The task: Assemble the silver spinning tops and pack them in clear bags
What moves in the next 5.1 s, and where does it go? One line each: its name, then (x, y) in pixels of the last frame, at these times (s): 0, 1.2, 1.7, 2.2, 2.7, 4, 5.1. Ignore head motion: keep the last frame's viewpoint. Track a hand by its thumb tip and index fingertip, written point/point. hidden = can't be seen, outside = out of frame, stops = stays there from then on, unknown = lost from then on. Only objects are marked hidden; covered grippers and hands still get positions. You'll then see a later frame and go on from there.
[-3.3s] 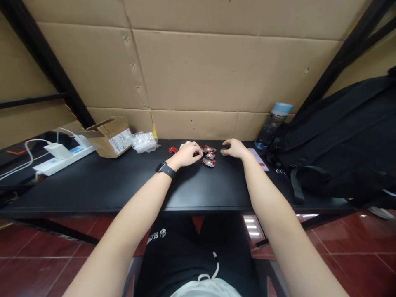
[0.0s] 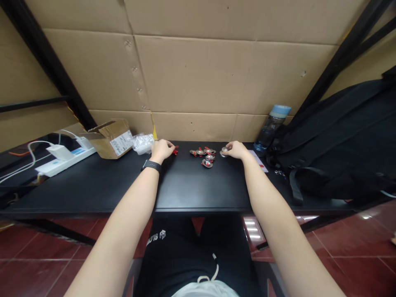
silver spinning top: (193, 153) (191, 154) (191, 152) (193, 154) (194, 155) (205, 150) (224, 152)
left hand: (174, 147)/(173, 148) (188, 153)/(192, 156) (189, 153)/(192, 156) (190, 154)/(190, 157) (193, 156)/(191, 158) (194, 149)/(194, 151) (174, 149)/(173, 149)
right hand: (223, 154)/(225, 149) (223, 154)/(224, 154) (224, 150)/(223, 147) (214, 148)/(212, 146) (208, 152)/(206, 150) (202, 158)/(199, 149) (223, 157)/(224, 152)

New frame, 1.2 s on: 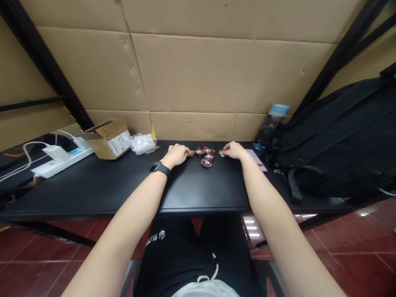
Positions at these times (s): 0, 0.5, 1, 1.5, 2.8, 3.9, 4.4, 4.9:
silver spinning top: (190, 153) (190, 152) (192, 154) (193, 155) (204, 150) (223, 152) (222, 152) hidden
left hand: (187, 153)/(191, 156) (188, 153)/(191, 156) (189, 154)/(189, 157) (192, 155)/(190, 158) (193, 149)/(193, 151) (173, 149)/(171, 149) (185, 150)/(185, 150) (187, 149)/(188, 149)
right hand: (222, 154)/(223, 153) (223, 150)/(222, 146) (213, 147)/(211, 145) (207, 152)/(205, 149) (201, 158)/(197, 149) (222, 156)/(224, 151) (218, 154)/(218, 146) (196, 156)/(195, 152)

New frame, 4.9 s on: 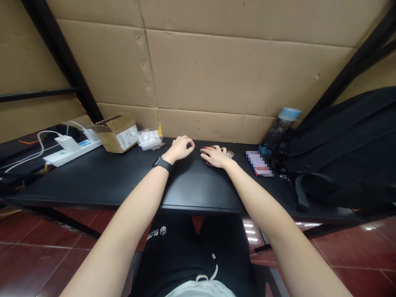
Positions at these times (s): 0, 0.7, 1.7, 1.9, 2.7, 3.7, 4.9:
silver spinning top: (205, 149) (204, 146) (206, 149) (206, 148) (222, 144) (227, 153) (227, 153)
left hand: (193, 147)/(194, 148) (199, 147)/(200, 146) (199, 150)/(200, 151) (200, 149)/(200, 151) (183, 144)/(182, 146) (200, 158)/(210, 155) (197, 156)/(195, 158)
right hand: (201, 155)/(200, 152) (210, 151)/(201, 139) (202, 156)/(199, 144) (203, 156)/(201, 144) (220, 150)/(220, 144) (226, 157)/(229, 152) (224, 144)/(227, 146)

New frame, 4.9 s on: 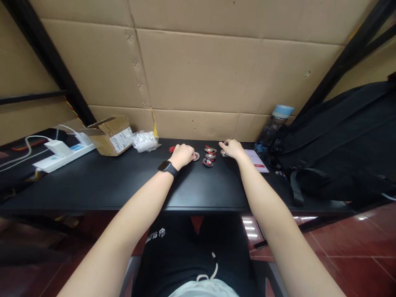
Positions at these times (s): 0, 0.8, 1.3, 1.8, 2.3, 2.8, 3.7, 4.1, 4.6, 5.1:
silver spinning top: (196, 156) (204, 149) (215, 143) (224, 151) hidden hidden hidden hidden hidden hidden
silver spinning top: (209, 149) (209, 149) (209, 149) (209, 149) (209, 149) (209, 148) (202, 146) (201, 146) (205, 145) (224, 148)
red plastic peg: hidden hidden (188, 143) (176, 150) (177, 151) hidden hidden hidden hidden hidden
red plastic peg: hidden hidden hidden hidden hidden hidden hidden (198, 145) (198, 144) (187, 147)
left hand: (193, 156)/(192, 158) (198, 150)/(198, 151) (186, 144)/(185, 145) (174, 149)/(173, 151) (174, 146)/(174, 148) (180, 151)/(186, 151) (198, 148)/(198, 146) (198, 148)/(196, 147) (195, 145)/(194, 144) unknown
right hand: (219, 143)/(223, 145) (199, 157)/(197, 146) (210, 149)/(212, 142) (223, 154)/(224, 150) (213, 149)/(211, 147) (210, 147)/(205, 146) (203, 151)/(197, 143) (198, 153)/(196, 144) (201, 152)/(199, 141) (223, 151)/(222, 145)

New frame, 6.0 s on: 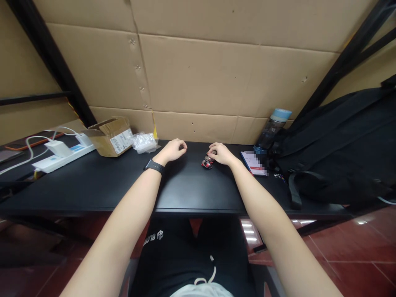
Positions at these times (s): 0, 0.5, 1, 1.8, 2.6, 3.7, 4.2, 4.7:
silver spinning top: (212, 153) (204, 149) (210, 146) (221, 152) hidden hidden hidden hidden
silver spinning top: (210, 156) (210, 156) (210, 156) (210, 156) (202, 147) (210, 147) (224, 150) hidden
red plastic peg: hidden (201, 147) (197, 146) (177, 152) hidden hidden hidden hidden
red plastic peg: hidden hidden hidden hidden (203, 151) (197, 148) (175, 150) (178, 152)
left hand: (185, 150)/(186, 150) (201, 150)/(200, 152) (195, 145)/(194, 148) (176, 148)/(176, 149) (199, 149)/(201, 147) (194, 146)/(193, 148) (173, 148)/(170, 150) (174, 147)/(173, 146)
right hand: (209, 154)/(209, 155) (200, 147)/(203, 148) (203, 148)/(208, 144) (218, 155)/(215, 150) (205, 147)/(204, 146) (205, 149)/(213, 137) (222, 155)/(225, 148) (216, 160)/(212, 154)

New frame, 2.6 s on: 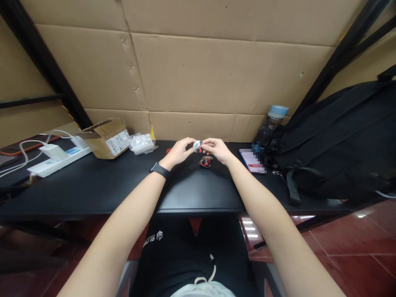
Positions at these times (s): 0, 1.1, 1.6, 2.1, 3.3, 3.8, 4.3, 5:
silver spinning top: (198, 146) (206, 146) (222, 149) hidden hidden hidden hidden hidden
silver spinning top: (207, 158) (207, 158) (207, 158) (208, 159) (198, 149) (199, 147) (220, 143) (224, 149)
red plastic peg: (200, 150) (195, 148) (172, 150) (175, 152) hidden hidden hidden hidden
red plastic peg: hidden hidden hidden hidden hidden (195, 144) (172, 146) (177, 151)
left hand: (196, 149)/(198, 147) (191, 146)/(191, 148) (170, 148)/(168, 150) (171, 147)/(171, 147) (196, 147)/(195, 149) (194, 147)/(193, 149) (173, 143)/(171, 146) (177, 148)/(178, 149)
right hand: (202, 147)/(202, 145) (202, 148)/(210, 135) (220, 154)/(223, 147) (214, 159)/(210, 154) (198, 143)/(198, 143) (197, 147)/(198, 142) (215, 146)/(217, 142) (222, 156)/(221, 151)

